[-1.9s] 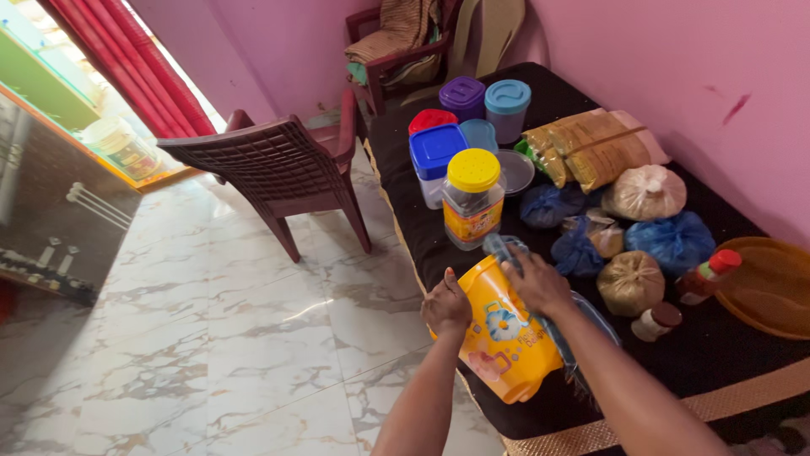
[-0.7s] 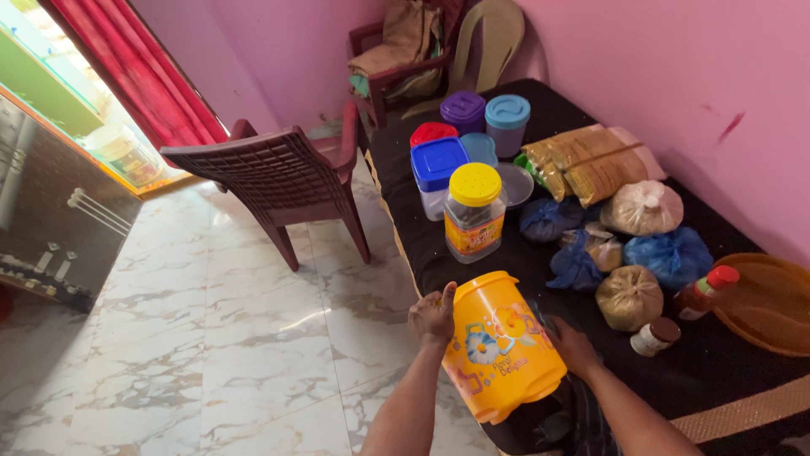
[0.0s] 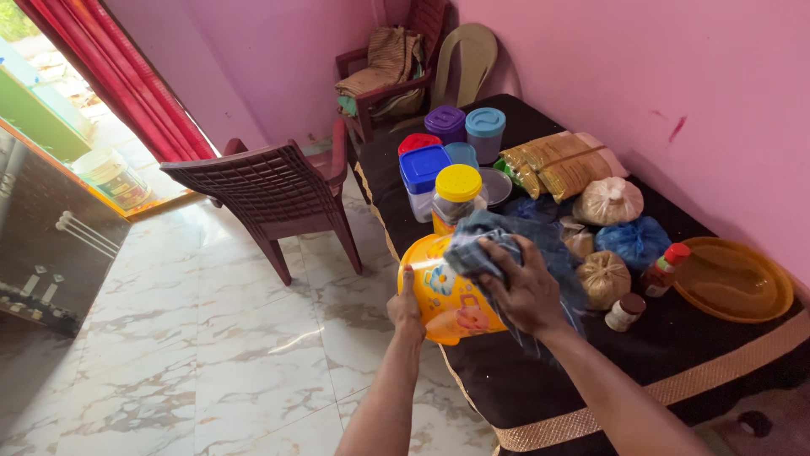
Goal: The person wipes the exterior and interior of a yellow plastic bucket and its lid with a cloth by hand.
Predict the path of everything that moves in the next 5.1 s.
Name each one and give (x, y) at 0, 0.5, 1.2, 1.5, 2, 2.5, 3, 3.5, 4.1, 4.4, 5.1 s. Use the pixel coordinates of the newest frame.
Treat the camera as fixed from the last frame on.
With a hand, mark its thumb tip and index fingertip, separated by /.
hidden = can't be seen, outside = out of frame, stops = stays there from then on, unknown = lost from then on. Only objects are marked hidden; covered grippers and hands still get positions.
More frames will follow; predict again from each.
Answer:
yellow plastic bucket: (451, 294) (439, 276) (403, 283) (410, 281) (447, 282) (446, 284) (439, 272) (449, 243) (463, 267) (468, 279) (482, 280)
blue checked cloth: (513, 260) (553, 333) (529, 323) (475, 247) (514, 284) (511, 290) (501, 273) (520, 322) (551, 329) (575, 283) (554, 263)
left hand: (407, 268)/(417, 288) (362, 284)/(384, 289) (335, 285)/(353, 298) (355, 280)/(372, 299) (393, 269)/(399, 286) (394, 268)/(398, 284) (392, 253)/(397, 271) (373, 249)/(391, 254) (429, 252)/(413, 264) (498, 308)/(476, 299) (445, 292)/(433, 277)
right hand: (487, 272)/(492, 238) (546, 275)/(556, 252) (521, 298)/(509, 261) (494, 277)/(495, 233) (501, 230)/(506, 213) (503, 234)/(514, 219) (492, 261)/(495, 234) (547, 244)/(533, 256) (541, 261)/(565, 250) (579, 240)/(596, 217) (580, 213)/(584, 192)

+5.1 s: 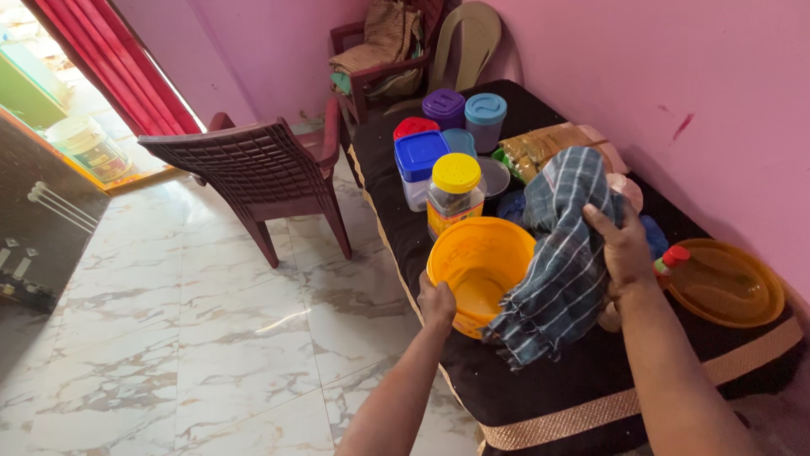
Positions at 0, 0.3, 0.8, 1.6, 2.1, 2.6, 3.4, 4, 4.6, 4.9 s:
yellow plastic bucket: (478, 272) (472, 271) (506, 271) (502, 275) (512, 269) (495, 276) (499, 264) (505, 263) (502, 284) (507, 266)
blue checked cloth: (557, 260) (532, 288) (493, 328) (554, 301) (510, 336) (548, 272) (521, 352) (501, 322) (579, 294) (515, 343)
left hand: (441, 283)/(428, 267) (460, 260)/(462, 224) (493, 237)/(497, 230) (506, 237)/(508, 229) (511, 235)/(514, 227) (507, 227)/(507, 222) (493, 227)/(498, 221) (502, 234)/(513, 230) (518, 242)/(519, 230) (502, 231)/(502, 220)
right hand: (587, 209)/(591, 186) (548, 236)/(566, 221) (485, 277)/(486, 254) (481, 304)/(481, 289) (459, 268)/(448, 264) (482, 245)/(469, 240) (490, 317)/(477, 295) (500, 262)/(502, 245) (506, 284)/(501, 261) (489, 303)/(479, 278)

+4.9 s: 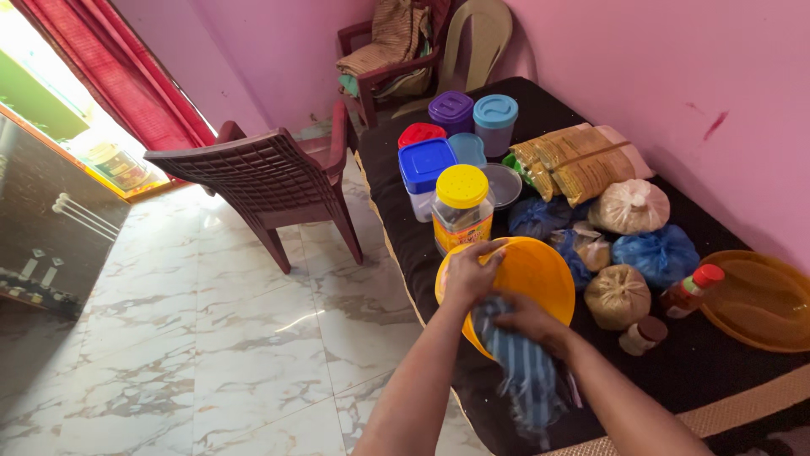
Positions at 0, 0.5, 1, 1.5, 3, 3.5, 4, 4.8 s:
blue checked cloth: (521, 365) (546, 324) (549, 302) (522, 363) (762, 386) outside outside outside
left hand: (505, 250)/(505, 237) (516, 253)/(516, 240) (517, 254)/(518, 241) (509, 266)/(511, 253) (505, 295)/(478, 267) (708, 314)/(694, 284) (735, 342)/(718, 326) (716, 337)/(712, 328)
right hand: (494, 321)/(484, 293) (488, 273)/(468, 267) (484, 273)/(486, 261) (482, 334)/(474, 307) outside outside outside outside

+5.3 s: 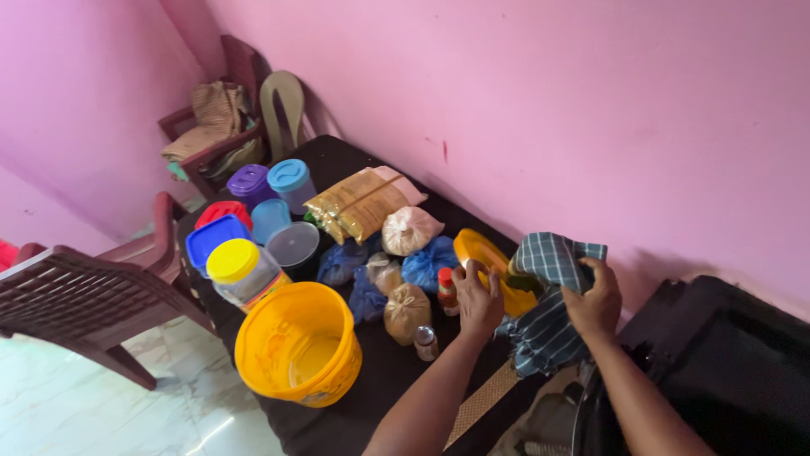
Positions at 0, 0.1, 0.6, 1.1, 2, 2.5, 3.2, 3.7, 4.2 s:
blue checked cloth: (552, 299) (542, 300) (458, 237) (184, 405) outside outside outside outside outside
yellow bucket lid: (494, 271) (480, 269) (378, 266) (266, 317) (132, 414) (258, 445) (388, 430) (385, 424) (369, 426)
left hand: (495, 271)/(483, 265) (482, 272)/(468, 259) (333, 265)/(333, 255) (179, 366)/(208, 332) (103, 443)/(147, 399) outside/(243, 415) outside/(365, 416) (356, 448)/(369, 411) (350, 449)/(362, 413)
right hand: (566, 283)/(584, 259) (562, 280)/(577, 251) (471, 228)/(510, 177) (151, 421)/(144, 358) (157, 434)/(154, 387) outside/(243, 424) (354, 453)/(364, 398) (367, 439)/(378, 393) (363, 439)/(375, 396)

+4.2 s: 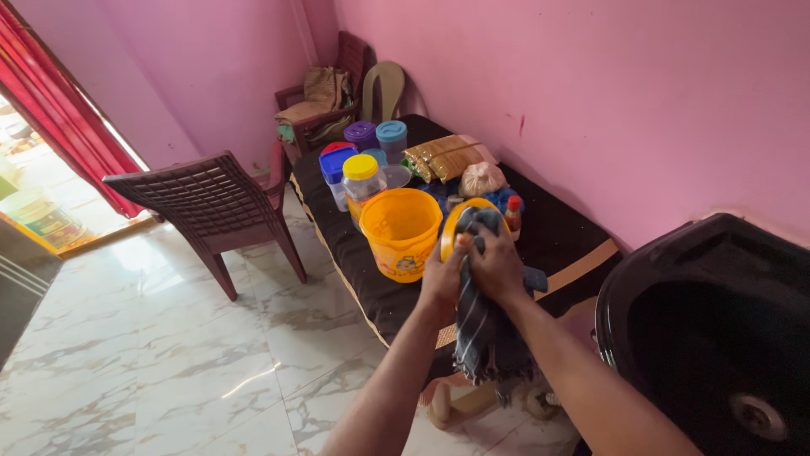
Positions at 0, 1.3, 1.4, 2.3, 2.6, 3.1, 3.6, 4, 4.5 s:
blue checked cloth: (486, 298) (473, 283) (470, 288) (472, 291) (479, 293) (465, 290) (469, 295) (484, 305) (461, 353)
yellow bucket lid: (473, 231) (460, 238) (474, 239) (457, 242) (461, 245) (436, 259) (436, 289) (441, 277) (400, 243)
left hand: (461, 239)/(465, 233) (416, 232)/(431, 227) (434, 236)/(451, 236) (424, 241)/(430, 233) (443, 257)/(439, 241) (419, 256)/(422, 245) (426, 266)/(424, 249) (427, 261)/(424, 242) (379, 247)/(369, 226)
right hand: (467, 240)/(475, 224) (448, 289)/(441, 262) (456, 268)/(456, 243) (435, 283)/(431, 262) (444, 254)/(449, 229) (430, 267)/(430, 242) (453, 252)/(450, 231) (469, 238)/(469, 224) (426, 297)/(428, 289)

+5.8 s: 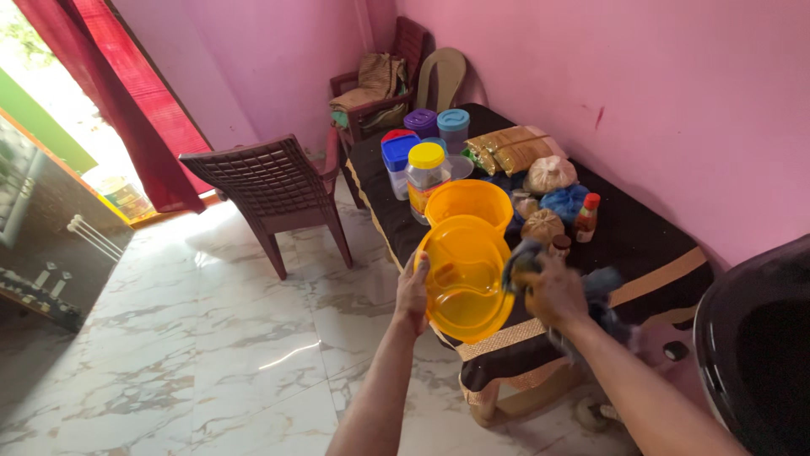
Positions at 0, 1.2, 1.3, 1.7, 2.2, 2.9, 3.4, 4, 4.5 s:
blue checked cloth: (559, 289) (489, 275) (487, 276) (499, 297) (448, 236) (455, 235) (484, 234) (394, 223) (412, 225)
yellow bucket lid: (464, 279) (458, 291) (455, 286) (437, 221) (410, 196) (389, 223) (410, 221) (371, 197) (380, 238)
left hand: (423, 254)/(430, 241) (439, 252)/(441, 239) (438, 247)/(440, 234) (417, 214)/(412, 201) (401, 215)/(396, 204) (359, 217)/(339, 226) (399, 226)/(374, 197) (329, 214)/(361, 207) (348, 219)/(376, 212)
right hand: (528, 289)/(514, 280) (453, 260)/(451, 236) (458, 252)/(455, 233) (469, 255)/(471, 243) (440, 194)/(429, 185) (434, 251)/(423, 230) (457, 216)/(446, 194) (370, 251)/(362, 226) (369, 210)/(376, 206)

